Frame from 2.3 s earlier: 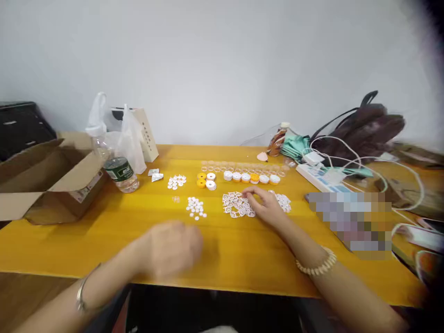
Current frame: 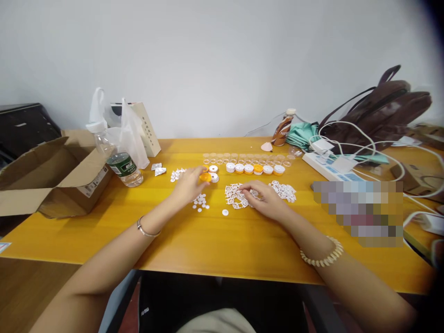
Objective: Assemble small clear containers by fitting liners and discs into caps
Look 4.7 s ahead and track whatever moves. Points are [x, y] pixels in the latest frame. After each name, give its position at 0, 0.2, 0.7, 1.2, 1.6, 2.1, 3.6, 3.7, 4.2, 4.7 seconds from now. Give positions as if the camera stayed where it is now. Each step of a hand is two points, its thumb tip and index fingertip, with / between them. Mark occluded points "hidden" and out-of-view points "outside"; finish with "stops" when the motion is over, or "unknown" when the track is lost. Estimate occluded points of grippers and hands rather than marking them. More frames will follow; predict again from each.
orange round cap with center hole: [205, 178] [222, 206] [224, 213] stops
left hand: [209, 183]/[208, 172] [226, 213]/[230, 201] [228, 222]/[230, 207] [193, 175]/[194, 172] [177, 191]/[176, 191] [179, 192]/[179, 192] [222, 210]/[223, 207] [220, 208]/[221, 207] [223, 213]/[224, 212] [225, 211]/[225, 209]
right hand: [245, 192]/[239, 191] [244, 192]/[238, 192] [235, 208]/[231, 207] [230, 222]/[226, 211] [230, 219]/[226, 209] [231, 219]/[227, 211] [227, 209]/[227, 211] [228, 208]/[228, 213] [228, 211]/[228, 215] [228, 206]/[229, 212]

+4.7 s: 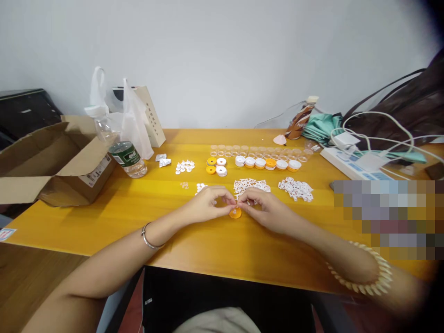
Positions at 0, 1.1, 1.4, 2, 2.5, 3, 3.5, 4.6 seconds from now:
left hand: [234, 208]/[235, 207] [235, 213]/[233, 211] [235, 213]/[234, 212] [229, 212]/[234, 208] [226, 216]/[230, 212] [226, 219]/[232, 213] [224, 219]/[233, 214] [225, 223]/[235, 215]
right hand: [238, 204]/[238, 210] [238, 218]/[236, 210] [238, 217]/[237, 209] [239, 221]/[238, 198] [241, 220]/[238, 210] [242, 216]/[238, 211] [241, 216]/[235, 214] [240, 219]/[236, 218]

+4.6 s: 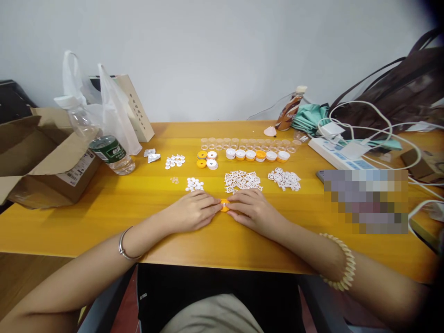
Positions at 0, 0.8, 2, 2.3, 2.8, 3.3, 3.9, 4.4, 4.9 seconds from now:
left hand: [215, 215]/[225, 207] [192, 184]/[195, 184] [217, 209]/[219, 208] [216, 211]/[217, 211] [215, 213]/[216, 211] [214, 214]/[220, 211] [189, 180]/[195, 180] [196, 185]/[198, 184] [196, 189]/[197, 189]
right hand: [230, 210]/[227, 210] [231, 211]/[224, 204] [227, 215]/[221, 206] [227, 214]/[222, 206] [226, 214]/[219, 210] [227, 214]/[221, 210] [226, 219]/[222, 201] [228, 216]/[222, 202] [228, 215]/[222, 203]

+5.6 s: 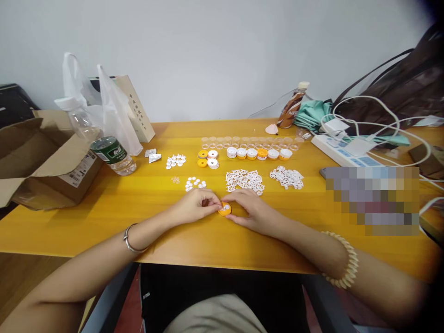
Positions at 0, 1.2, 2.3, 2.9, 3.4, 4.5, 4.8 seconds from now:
left hand: [221, 206]/[220, 210] [217, 220]/[226, 213] [224, 209]/[227, 210] [220, 201]/[225, 200] [226, 202]/[225, 203] [223, 206]/[229, 208] [222, 212]/[228, 212]

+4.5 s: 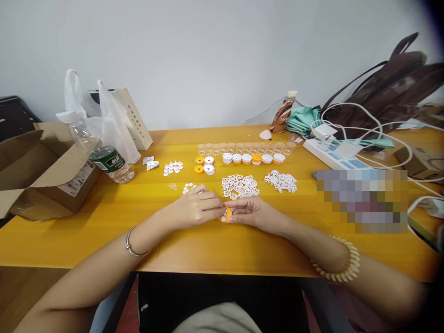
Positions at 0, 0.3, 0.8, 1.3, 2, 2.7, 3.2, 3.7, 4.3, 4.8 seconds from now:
orange round cap with center hole: [228, 215] [229, 216] [227, 214] [230, 203] [229, 203] [229, 202] [229, 203] [230, 201] stops
small white disc: [223, 219] [224, 220] [225, 218] [228, 200] [228, 201] [228, 199] [227, 200] [229, 198] stops
left hand: [219, 212]/[224, 213] [218, 217]/[224, 217] [217, 212]/[229, 212] [226, 206]/[225, 202] [226, 206]/[223, 205] [225, 206]/[223, 204] [226, 206]/[223, 205] [226, 205]/[226, 203] [225, 202]/[225, 202] [227, 201]/[230, 201]
right hand: [230, 220]/[219, 206] [232, 222]/[221, 210] [231, 220]/[221, 207] [231, 211]/[224, 196] [229, 210]/[224, 196] [229, 209]/[225, 196] [229, 211]/[224, 197] [230, 208]/[226, 194] stops

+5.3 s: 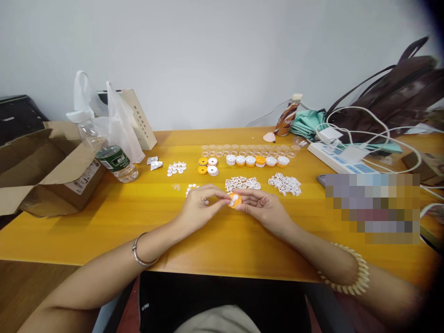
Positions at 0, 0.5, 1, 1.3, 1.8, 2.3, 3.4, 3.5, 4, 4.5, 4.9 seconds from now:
orange round cap with center hole: [235, 201] [232, 202] [232, 206] [233, 206] [231, 210] [235, 209] [237, 209] [237, 209] [230, 210] [233, 212] [232, 213]
small white disc: [236, 197] [235, 199] [236, 205] [237, 207] [236, 210] hidden hidden hidden [229, 213] stops
small white disc: [232, 203] [232, 204] [233, 206] [233, 209] [231, 214] hidden hidden hidden [230, 195] hidden hidden
left hand: [229, 199]/[231, 199] [232, 207]/[229, 199] [233, 209]/[227, 203] [235, 211]/[227, 204] [227, 205]/[226, 201] [237, 212]/[234, 210] [235, 208]/[229, 210] [237, 209]/[231, 210] [226, 196]/[227, 195] [228, 209]/[230, 210] [226, 207]/[230, 213]
right hand: [237, 207]/[233, 193] [236, 209]/[232, 195] [236, 212]/[231, 197] [237, 213]/[232, 198] [236, 216]/[228, 203] [235, 217]/[231, 198] [234, 216]/[228, 204] [234, 217]/[228, 205] [234, 215]/[228, 203] [237, 218]/[229, 204] [237, 219]/[229, 206]

